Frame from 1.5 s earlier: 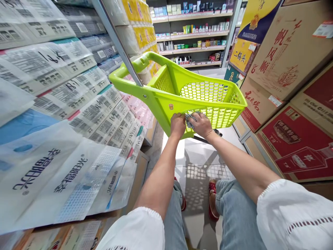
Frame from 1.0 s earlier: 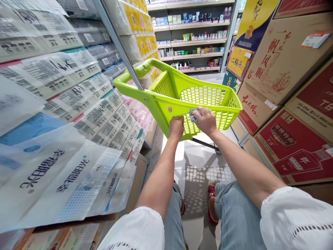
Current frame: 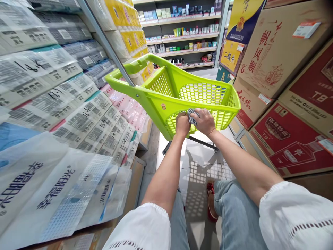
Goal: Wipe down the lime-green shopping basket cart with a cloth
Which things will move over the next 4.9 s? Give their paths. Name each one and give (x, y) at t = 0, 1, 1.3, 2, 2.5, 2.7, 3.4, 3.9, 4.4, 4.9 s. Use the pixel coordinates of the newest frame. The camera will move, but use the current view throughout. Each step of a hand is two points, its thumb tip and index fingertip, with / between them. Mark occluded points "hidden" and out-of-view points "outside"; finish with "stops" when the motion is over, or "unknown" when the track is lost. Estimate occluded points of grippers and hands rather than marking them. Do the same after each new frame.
lime-green shopping basket cart: (177, 99) (177, 99) (176, 99) (174, 99) (173, 98) (173, 100) (178, 99) (176, 97) (172, 98) (170, 98)
grey-and-white striped cloth: (193, 116) (198, 107) (197, 129) (195, 122) (195, 117) (198, 108) (206, 107) (202, 125) (198, 118) (197, 131)
left hand: (189, 118)/(191, 118) (192, 115)/(192, 117) (191, 114)/(191, 115) (189, 114)/(189, 116) (189, 114)/(188, 114) (189, 114)/(188, 115) (199, 114)/(200, 116) (197, 113)/(195, 116) (193, 114)/(191, 117) (192, 114)/(190, 117)
right hand: (195, 119)/(191, 114) (199, 110)/(197, 104) (198, 129)/(195, 128) (197, 124)/(192, 122) (196, 118)/(194, 115) (199, 112)/(197, 106) (207, 111)/(205, 106) (203, 126)/(198, 125) (201, 120)/(197, 117) (198, 131)/(195, 130)

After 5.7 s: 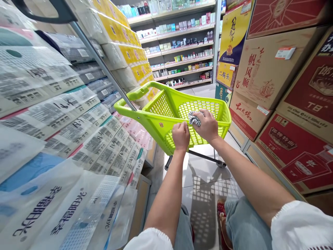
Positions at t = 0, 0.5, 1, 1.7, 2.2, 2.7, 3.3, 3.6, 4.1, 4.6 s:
grey-and-white striped cloth: (195, 119) (184, 119) (188, 121) (206, 120) (218, 119) (199, 122) (212, 123) (205, 133) (207, 137) (207, 137)
left hand: (186, 124)/(186, 125) (181, 118)/(181, 119) (185, 119)/(186, 121) (191, 120)/(192, 122) (199, 119)/(198, 123) (196, 122)/(197, 122) (200, 120)/(201, 122) (201, 121)/(201, 123) (203, 120)/(203, 122) (204, 120)/(204, 122)
right hand: (194, 122)/(193, 115) (185, 121)/(184, 115) (192, 121)/(192, 116) (204, 122)/(205, 116) (217, 122)/(217, 115) (199, 124)/(199, 116) (212, 128)/(211, 119) (208, 135)/(203, 131) (209, 138)/(205, 137) (208, 141)/(204, 139)

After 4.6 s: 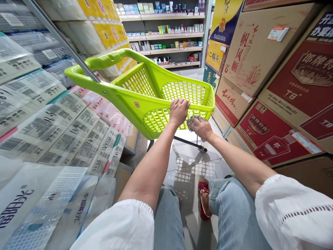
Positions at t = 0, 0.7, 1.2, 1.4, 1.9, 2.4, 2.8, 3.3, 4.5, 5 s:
lime-green shopping basket cart: (152, 97) (151, 97) (150, 96) (151, 96) (150, 96) (153, 95) (153, 95) (155, 93) (162, 90) (161, 89)
grey-and-white striped cloth: (192, 124) (196, 113) (192, 115) (192, 111) (198, 110) (203, 106) (198, 107) (210, 110) (191, 130) (189, 124)
right hand: (193, 127)/(189, 125) (198, 116)/(194, 113) (194, 117)/(190, 113) (194, 115)/(189, 110) (197, 114)/(196, 107) (203, 109)/(201, 102) (201, 108)/(200, 102) (211, 105)/(209, 100) (192, 130)/(188, 128) (192, 126)/(187, 123)

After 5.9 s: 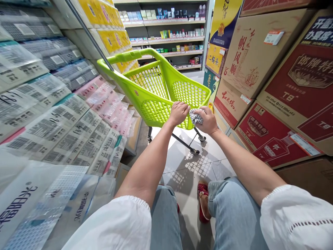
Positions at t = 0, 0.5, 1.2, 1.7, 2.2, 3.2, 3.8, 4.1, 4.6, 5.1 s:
grey-and-white striped cloth: (196, 117) (198, 112) (178, 123) (191, 117) (180, 120) (184, 119) (165, 130) (166, 135) (165, 125) (171, 140)
left hand: (190, 107)/(187, 113) (194, 110)/(193, 115) (172, 121)/(175, 122) (168, 120)/(170, 127) (167, 121)/(167, 127) (162, 121)/(164, 126) (161, 123)/(162, 126) (162, 121)/(160, 128) (161, 121)/(162, 127) (162, 121)/(163, 125)
right hand: (197, 122)/(195, 113) (197, 111)/(196, 109) (177, 123)/(173, 115) (189, 116)/(189, 110) (180, 119)/(179, 113) (181, 118)/(181, 113) (169, 134)/(164, 126) (167, 136)/(163, 134) (169, 126)/(164, 122) (171, 140)/(167, 138)

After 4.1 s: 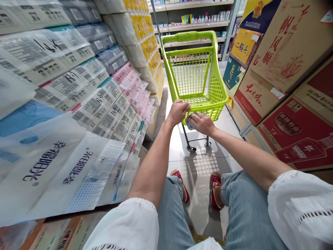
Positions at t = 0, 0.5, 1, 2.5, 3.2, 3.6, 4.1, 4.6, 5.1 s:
grey-and-white striped cloth: (191, 122) (194, 110) (194, 127) (197, 127) (199, 112) (201, 126) (200, 110) (200, 124) (201, 111)
left hand: (190, 107)/(187, 113) (190, 106)/(189, 112) (191, 106)/(190, 110) (194, 105)/(193, 109) (197, 102)/(195, 107) (199, 104)/(196, 107) (196, 104)/(195, 107) (196, 104)/(194, 106) (198, 103)/(196, 107)
right hand: (193, 122)/(188, 120) (198, 111)/(192, 107) (195, 126)/(190, 125) (199, 125)/(194, 124) (203, 112)/(198, 108) (203, 124)/(198, 122) (205, 111)/(199, 106) (203, 123)/(197, 120) (206, 111)/(200, 106)

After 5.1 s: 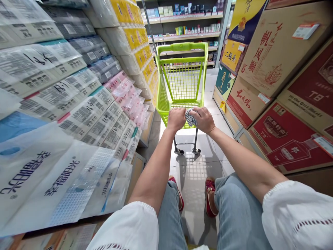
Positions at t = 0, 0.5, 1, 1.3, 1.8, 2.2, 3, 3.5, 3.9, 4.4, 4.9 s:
grey-and-white striped cloth: (190, 117) (191, 125) (187, 110) (197, 107) (191, 109) (193, 110) (190, 107) (192, 105) (189, 110) (184, 117) (176, 127)
left hand: (187, 111)/(186, 114) (188, 110)/(187, 114) (185, 113)/(185, 115) (186, 111)/(186, 116) (184, 111)/(182, 117) (175, 113)/(174, 120) (179, 116)/(180, 121) (182, 116)/(180, 119) (177, 114)/(176, 120) (172, 114)/(171, 119) (171, 114)/(168, 122)
right hand: (195, 118)/(189, 113) (195, 125)/(190, 121) (191, 112)/(187, 104) (197, 109)/(195, 102) (194, 110)/(192, 103) (189, 117)/(192, 104) (188, 111)/(193, 96) (185, 115)/(191, 99) (185, 118)/(190, 100) (182, 124)/(181, 115) (177, 132)/(174, 130)

